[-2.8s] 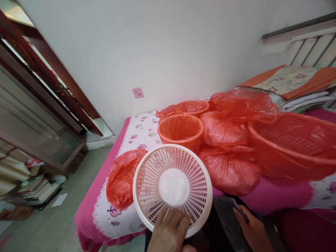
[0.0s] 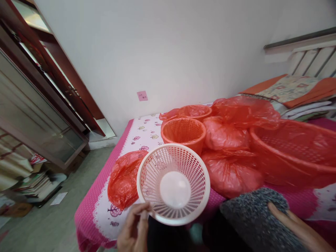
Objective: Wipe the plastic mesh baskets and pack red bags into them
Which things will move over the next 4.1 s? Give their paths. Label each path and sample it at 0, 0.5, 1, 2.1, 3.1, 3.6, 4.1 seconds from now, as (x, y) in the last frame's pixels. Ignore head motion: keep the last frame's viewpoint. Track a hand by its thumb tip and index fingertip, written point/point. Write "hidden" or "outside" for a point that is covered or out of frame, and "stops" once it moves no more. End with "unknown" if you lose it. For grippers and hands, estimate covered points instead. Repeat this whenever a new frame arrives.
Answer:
white plastic mesh basket: hidden (174, 190) (178, 200) (178, 201) (179, 199) (180, 202) hidden
gray speckled cleaning cloth: (257, 220) (244, 217) hidden (216, 199) hidden hidden (216, 170)
right hand: (261, 200)/(251, 201) (246, 208)/(238, 197) unknown

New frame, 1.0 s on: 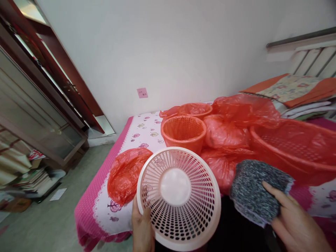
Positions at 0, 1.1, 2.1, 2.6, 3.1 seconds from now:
gray speckled cleaning cloth: hidden (215, 196) hidden hidden (216, 167)

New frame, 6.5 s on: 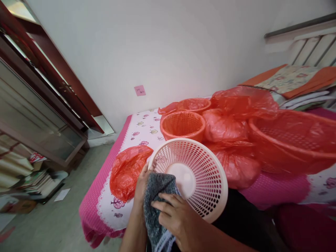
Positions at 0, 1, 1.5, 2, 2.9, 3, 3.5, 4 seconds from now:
white plastic mesh basket: (187, 181) (189, 191) (198, 196) (200, 197) (203, 204) (203, 203) (204, 203) (206, 205)
gray speckled cleaning cloth: (159, 206) (238, 186) (284, 174) (287, 145) (191, 156) (196, 154) (210, 155) (223, 166)
left hand: (154, 166)/(154, 163) (160, 179)/(156, 165) (165, 188)/(161, 170) (168, 189)/(164, 170) (172, 196)/(166, 174) (173, 195)/(166, 173) (172, 194)/(169, 174) (173, 192)/(170, 175)

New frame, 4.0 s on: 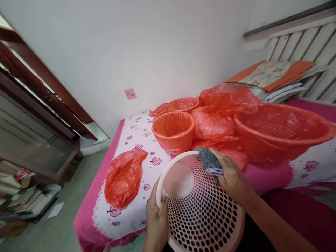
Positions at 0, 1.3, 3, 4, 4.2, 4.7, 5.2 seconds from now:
white plastic mesh basket: (198, 203) (197, 205) hidden (173, 206) (173, 208) (172, 196) (167, 183)
gray speckled cleaning cloth: (211, 162) (236, 189) (227, 220) (222, 216) (224, 220) (219, 201) (207, 186)
right hand: (218, 167)/(209, 149) (234, 190)/(230, 173) (225, 218)/(215, 217) (223, 225)/(215, 214) (225, 227)/(216, 217) (212, 199)/(210, 204) (201, 180)/(196, 178)

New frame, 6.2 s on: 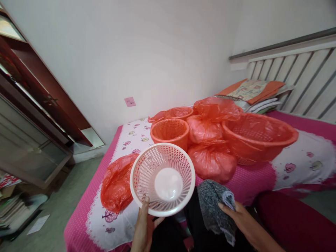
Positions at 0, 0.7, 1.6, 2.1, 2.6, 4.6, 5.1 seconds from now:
gray speckled cleaning cloth: (216, 208) (228, 146) (203, 161) (201, 185) hidden (201, 183) (201, 183)
left hand: (146, 195)/(149, 191) (148, 202)/(148, 194) (148, 201)/(151, 195) (147, 209)/(151, 201) (152, 217)/(151, 214) unknown
right hand: (217, 199)/(213, 200) (228, 159)/(228, 146) (202, 171)/(201, 160) (202, 196)/(198, 185) unknown

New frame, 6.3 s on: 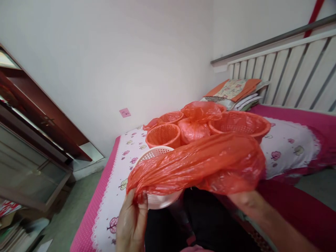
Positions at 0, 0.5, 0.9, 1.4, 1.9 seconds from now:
empty red plastic bag: (204, 175) (243, 164) (230, 176) (214, 191) (217, 194)

